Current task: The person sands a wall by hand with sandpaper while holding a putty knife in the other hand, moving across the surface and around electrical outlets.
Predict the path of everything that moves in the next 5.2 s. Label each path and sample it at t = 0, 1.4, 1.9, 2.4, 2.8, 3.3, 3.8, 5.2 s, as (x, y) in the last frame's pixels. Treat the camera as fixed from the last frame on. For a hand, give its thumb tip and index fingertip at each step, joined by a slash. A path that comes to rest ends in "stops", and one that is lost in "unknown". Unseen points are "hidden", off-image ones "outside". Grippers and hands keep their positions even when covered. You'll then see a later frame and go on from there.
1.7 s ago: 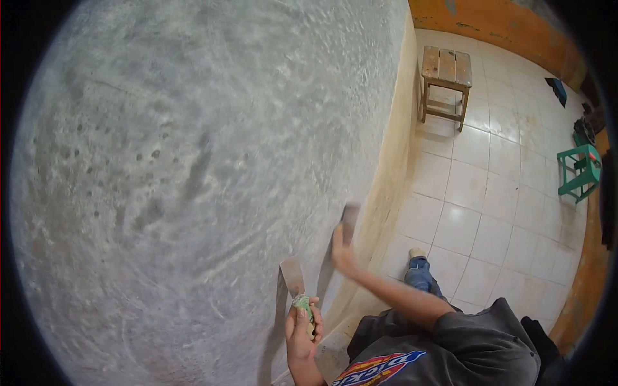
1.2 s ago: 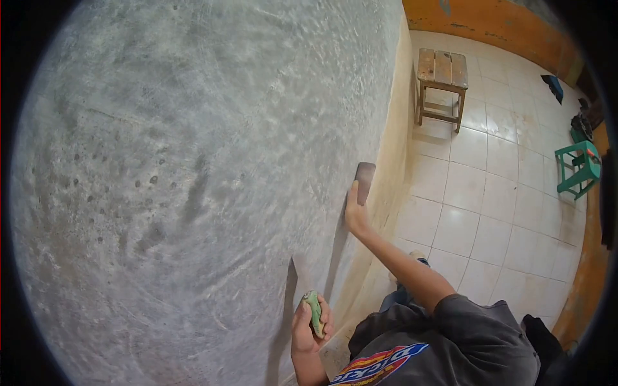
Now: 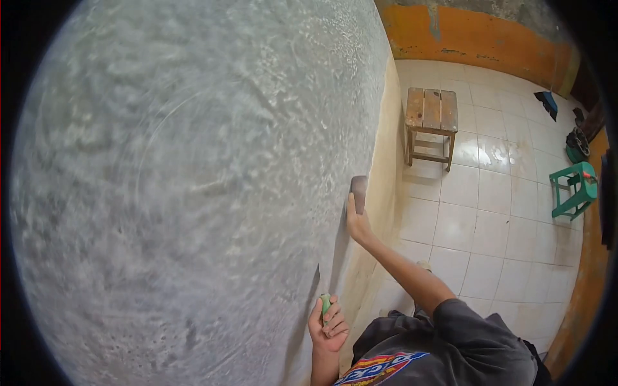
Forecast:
green-handled putty knife: (325, 297) (338, 229) (346, 205) (366, 146) (371, 125) (373, 107) (384, 74) (370, 15)
folded sandpaper sheet: (358, 194) (360, 207) (376, 150) (378, 131) (380, 110) (381, 113) (387, 77) outside
left hand: (319, 302)/(332, 303) (329, 233)/(342, 235) (338, 207)/(351, 208) (358, 149)/(371, 147) (365, 127)/(376, 127) (370, 109)/(377, 108) (379, 76)/(388, 74) (369, 12)/(378, 19)
right hand: (348, 207)/(348, 201) (352, 212)/(357, 203) (368, 154)/(370, 156) (373, 132)/(373, 137) (375, 111)/(376, 117) (377, 108)/(380, 107) (383, 76)/(386, 74) outside

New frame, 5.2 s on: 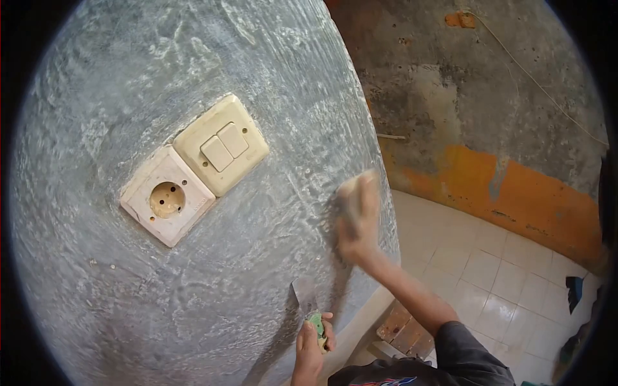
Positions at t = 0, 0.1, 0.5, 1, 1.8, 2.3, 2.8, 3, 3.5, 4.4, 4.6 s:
green-handled putty knife: (313, 317) (308, 316) (292, 326) (279, 338) (223, 379) (222, 381) (226, 379) (226, 379) outside outside outside
folded sandpaper sheet: (353, 201) (332, 226) (341, 200) (344, 193) (248, 323) (245, 309) (225, 322) (215, 314) (200, 350) outside (159, 371)
left hand: (306, 321)/(329, 317) (301, 322)/(325, 317) (283, 330)/(308, 323) (273, 342)/(295, 342) (215, 385)/(239, 379) outside/(236, 379) (219, 385)/(243, 383) (220, 385)/(241, 385) outside outside outside
right hand: (339, 217)/(345, 189) (326, 251)/(316, 226) (321, 239)/(309, 206) (325, 211)/(326, 177) (261, 330)/(228, 320) (238, 313)/(224, 295) (235, 334)/(204, 318) (216, 328)/(181, 314) (208, 359)/(183, 345) outside/(196, 380) (160, 374)/(146, 363)

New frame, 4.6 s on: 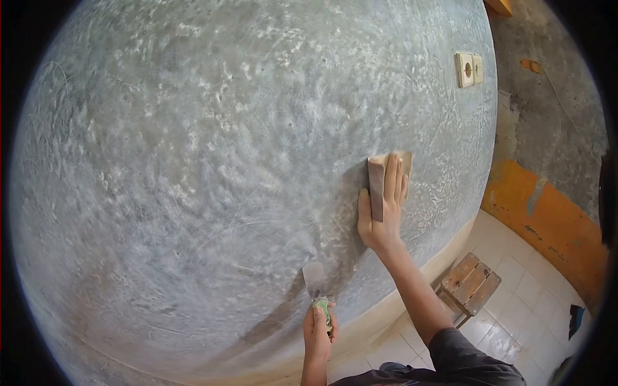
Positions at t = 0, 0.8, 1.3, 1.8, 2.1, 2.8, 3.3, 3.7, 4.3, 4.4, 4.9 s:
green-handled putty knife: (320, 299) (316, 297) (283, 312) (229, 326) (220, 332) (210, 340) (208, 341) (195, 347) (156, 349) (152, 350) (150, 351)
folded sandpaper sheet: (387, 181) (344, 177) (311, 206) (288, 269) (271, 267) (239, 282) (193, 219) (220, 251) (149, 298) (128, 285) (142, 320)
left hand: (316, 308)/(333, 307) (312, 305)/(330, 301) (279, 320)/(299, 313) (223, 334)/(246, 330) (213, 337)/(234, 337) (204, 346)/(223, 345) (203, 348)/(223, 345) (191, 352)/(209, 348) (151, 353)/(167, 354) (147, 354)/(163, 354) (145, 355)/(161, 357)
right hand: (361, 203)/(372, 171) (333, 220)/(310, 186) (319, 222)/(288, 208) (282, 287)/(267, 265) (251, 275)/(251, 249) (241, 296)/(217, 273) (199, 249)/(162, 226) (208, 263)/(196, 237) (155, 303)/(136, 288) (133, 287)/(112, 269) (150, 322)/(130, 311)

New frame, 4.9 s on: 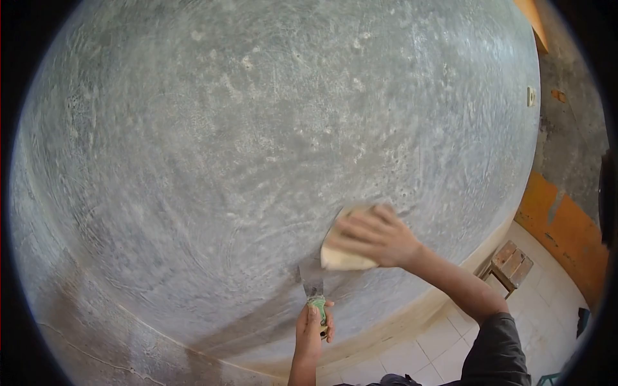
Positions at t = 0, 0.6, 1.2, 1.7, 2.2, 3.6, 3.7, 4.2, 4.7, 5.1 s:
green-handled putty knife: (316, 299) (318, 297) (288, 307) (212, 321) (210, 330) (203, 347) (204, 347) (202, 354) (195, 354) (208, 349)
folded sandpaper sheet: (353, 237) (342, 205) (385, 140) (249, 255) (272, 285) (220, 322) (196, 303) (183, 322) (201, 340) (251, 339)
left hand: (310, 306)/(329, 305) (314, 304)/(332, 302) (283, 314)/(304, 309) (207, 327)/(225, 329) (202, 334)/(222, 338) (197, 351)/(214, 352) (200, 350)/(215, 351) (198, 356)/(212, 356) (190, 358)/(204, 358) (203, 351)/(217, 354)
right hand: (359, 240)/(341, 225) (354, 201)/(331, 176) (362, 162)/(365, 120) (255, 268)/(231, 246) (259, 297)/(254, 277) (215, 331)/(208, 313) (193, 315)/(181, 296) (189, 332)/(169, 314) (208, 351)/(190, 332) (242, 344)/(246, 331)

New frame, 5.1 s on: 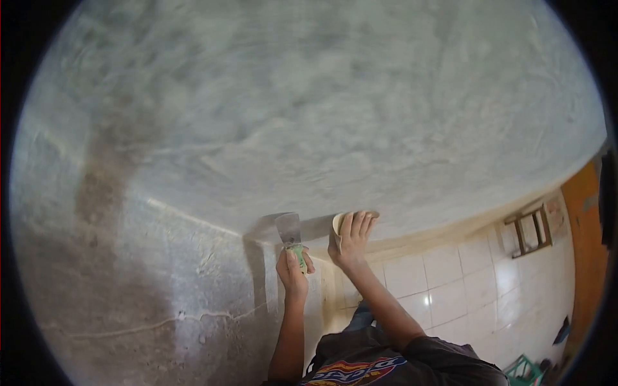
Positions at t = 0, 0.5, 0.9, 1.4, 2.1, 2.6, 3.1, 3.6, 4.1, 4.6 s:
green-handled putty knife: (294, 246) (328, 240) (347, 246) (378, 241) (440, 225) (462, 220) (480, 213) (516, 201) (552, 175) (551, 169)
folded sandpaper sheet: (352, 226) (356, 247) (378, 245) (417, 236) (453, 222) (501, 206) (510, 203) (528, 195) hidden (583, 116)
left hand: (287, 251)/(304, 252) (324, 243)/(330, 246) (346, 250)/(347, 252) (377, 246)/(378, 249) (441, 230)/(438, 233) (463, 225)/(461, 230) (481, 214)/(477, 223) (519, 206)/(515, 215) (557, 181)/(551, 188) (556, 175)/(550, 177)
right hand: (335, 232)/(350, 213) (345, 242)/(364, 233) (374, 237)/(394, 235) (415, 232)/(420, 227) (457, 216)/(461, 214) (497, 200)/(491, 197) (503, 196)/(498, 196) (521, 192)/(529, 186) (575, 132)/(580, 113) (580, 124)/(585, 104)

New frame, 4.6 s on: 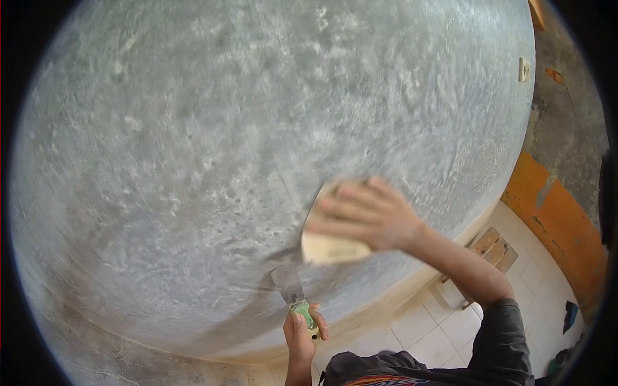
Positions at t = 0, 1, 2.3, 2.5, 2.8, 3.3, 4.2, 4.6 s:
green-handled putty knife: (298, 305) (401, 261) (435, 235) (448, 226) (469, 211) (476, 200) (500, 179) (517, 153)
folded sandpaper sheet: (338, 222) (449, 194) (474, 182) (493, 139) (509, 113) (509, 108) (505, 155) (518, 120)
left hand: (294, 314)/(315, 307) (403, 267)/(409, 266) (437, 237)/(439, 243) (448, 226)/(453, 230) (470, 211)/(474, 215) (480, 200)/(479, 207) (502, 177)/(503, 186) (520, 154)/(520, 160)
right hand: (347, 230)/(321, 210) (441, 203)/(442, 185) (460, 187)/(473, 167) (485, 152)/(488, 134) (500, 122)/(505, 103) (504, 123)/(505, 106) (505, 157)/(503, 146) (517, 126)/(515, 115)

